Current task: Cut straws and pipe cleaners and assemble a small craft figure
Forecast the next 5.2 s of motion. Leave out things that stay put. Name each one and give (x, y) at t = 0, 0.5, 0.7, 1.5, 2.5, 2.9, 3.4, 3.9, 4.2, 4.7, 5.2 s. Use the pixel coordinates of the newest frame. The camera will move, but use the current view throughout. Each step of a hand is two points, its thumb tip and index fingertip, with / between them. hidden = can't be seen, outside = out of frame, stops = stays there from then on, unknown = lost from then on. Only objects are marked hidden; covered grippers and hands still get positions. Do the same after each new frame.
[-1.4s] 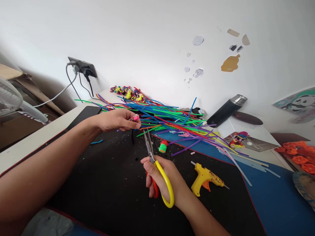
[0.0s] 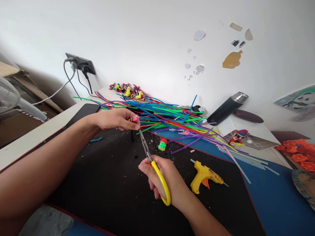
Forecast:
scissors with red and yellow handles: (152, 163) (152, 164) (153, 163) (162, 156) (160, 157) (159, 157) (160, 157) (160, 157) (160, 158) (157, 161) (152, 166)
small pink and white craft figure: (135, 119) (135, 119) (136, 116) (142, 119) (144, 122) (144, 123) (144, 122) (139, 112) (141, 115) (142, 116) (134, 106)
left hand: (142, 130)/(130, 131) (142, 129)/(131, 131) (142, 124)/(131, 126) (152, 125)/(135, 126) (152, 129)/(136, 129) (152, 130)/(137, 130) (152, 129)/(136, 129) (150, 121)/(146, 120) (150, 126)/(149, 122) (151, 127)/(146, 127) (145, 115)/(141, 116)
right hand: (136, 164)/(140, 170) (136, 165)/(141, 170) (137, 163)/(142, 169) (147, 151)/(148, 161) (145, 152)/(147, 162) (144, 152)/(146, 161) (144, 153)/(146, 162) (146, 152)/(146, 161) (145, 153)/(145, 163) (146, 154)/(139, 162) (140, 163)/(135, 167)

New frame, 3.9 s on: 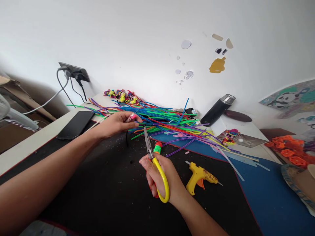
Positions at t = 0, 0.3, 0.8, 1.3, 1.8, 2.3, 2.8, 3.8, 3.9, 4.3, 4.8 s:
scissors with red and yellow handles: (153, 161) (152, 161) (150, 165) (146, 170) (127, 182) (121, 193) stops
small pink and white craft figure: (132, 117) (134, 120) (135, 122) (127, 112) (133, 119) (142, 126) (145, 129) (150, 138) stops
left hand: (143, 126)/(140, 125) (143, 131)/(143, 127) (144, 131)/(140, 132) (138, 120)/(135, 121) (143, 128)/(129, 128) (152, 132)/(144, 138) (156, 136)/(150, 141) (161, 147)/(149, 149) (161, 147)/(149, 149) (160, 147)/(154, 149) (160, 147)/(154, 149)
right hand: (139, 156)/(141, 166) (139, 157)/(139, 167) (139, 158)/(134, 167) (133, 167)/(130, 172) (123, 196)/(124, 180) (151, 153)/(147, 158) (173, 136)/(168, 141) (159, 147)/(157, 147) (158, 149)/(156, 148) (160, 148)/(157, 148) (161, 148)/(155, 147)

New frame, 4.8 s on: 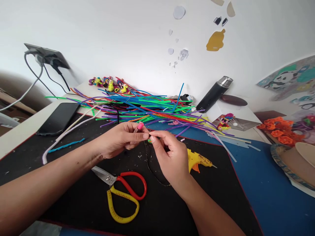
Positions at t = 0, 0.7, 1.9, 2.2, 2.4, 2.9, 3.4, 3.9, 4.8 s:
small pink and white craft figure: (140, 127) (139, 123) (76, 179) (80, 184) (85, 183) (91, 164) (120, 139) (119, 139) (120, 142)
thin trimmed black pipe cleaner: (150, 170) (150, 169) (149, 166) (148, 164) (148, 165) (142, 140) (145, 148) stops
left hand: (152, 136)/(147, 139) (150, 132)/(144, 136) (88, 179)/(89, 180) (87, 183)/(91, 181) (89, 183)/(95, 180) (100, 165)/(101, 167) (122, 144)/(116, 148) (123, 142)/(118, 145) (121, 145)/(120, 146)
right hand: (153, 137)/(147, 137) (153, 137)/(147, 136) (142, 146)/(138, 147) (139, 148)/(136, 149) (139, 150)/(134, 151) (136, 153)/(131, 155) (133, 157)/(130, 158) (130, 160)/(127, 161) (130, 158)/(127, 160)

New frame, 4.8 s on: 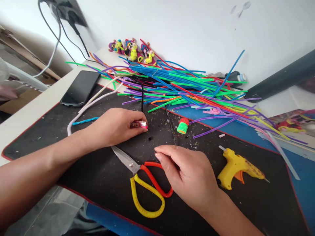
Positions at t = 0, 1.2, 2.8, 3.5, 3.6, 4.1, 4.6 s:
right hand: (161, 152)/(155, 152) (155, 155)/(153, 156) (151, 159)/(151, 161) (150, 162)/(151, 162) (149, 162)/(151, 163) (149, 162)/(151, 164) (149, 162)/(152, 166)

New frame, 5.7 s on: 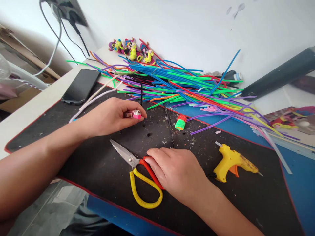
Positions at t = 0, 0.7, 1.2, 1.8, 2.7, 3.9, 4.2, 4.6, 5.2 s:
scissors with red and yellow handles: (137, 167) (137, 167) (137, 167) (136, 167) (138, 161) (139, 164) (170, 130) (190, 115) (180, 126)
small pink and white craft figure: hidden (146, 135) (144, 108) (172, 74) (157, 54) (152, 40) (144, 31) (158, 71) (171, 67)
thin trimmed black pipe cleaner: (172, 136) (172, 136) (172, 136) (177, 144) (177, 137) hidden hidden (182, 167) hidden
right hand: (149, 157)/(152, 161) (148, 155)/(152, 157) (143, 161)/(150, 162) (138, 182)/(142, 171) (139, 182)/(134, 158) (149, 168)/(144, 156) (185, 131)/(174, 138) (213, 118)/(193, 124) (201, 131)/(169, 127)

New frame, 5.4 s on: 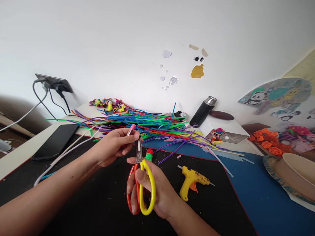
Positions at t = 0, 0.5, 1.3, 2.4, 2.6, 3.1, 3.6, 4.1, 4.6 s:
scissors with red and yellow handles: (139, 165) (135, 171) (143, 170) (144, 171) (144, 171) (149, 166) stops
small pink and white craft figure: (132, 128) (118, 116) (123, 123) (125, 126) (124, 124) (129, 129) stops
left hand: (143, 134)/(136, 142) (129, 121)/(127, 129) (134, 132)/(122, 137) (136, 133)/(121, 139) (134, 130)/(123, 136) (140, 135)/(123, 139) (139, 136)/(123, 142) (137, 139)/(122, 144) (137, 135)/(123, 142)
right hand: (139, 167)/(128, 162) (144, 175)/(119, 170) (132, 168)/(129, 175) (126, 169)/(133, 178) (127, 168)/(134, 178) (133, 161)/(137, 171) stops

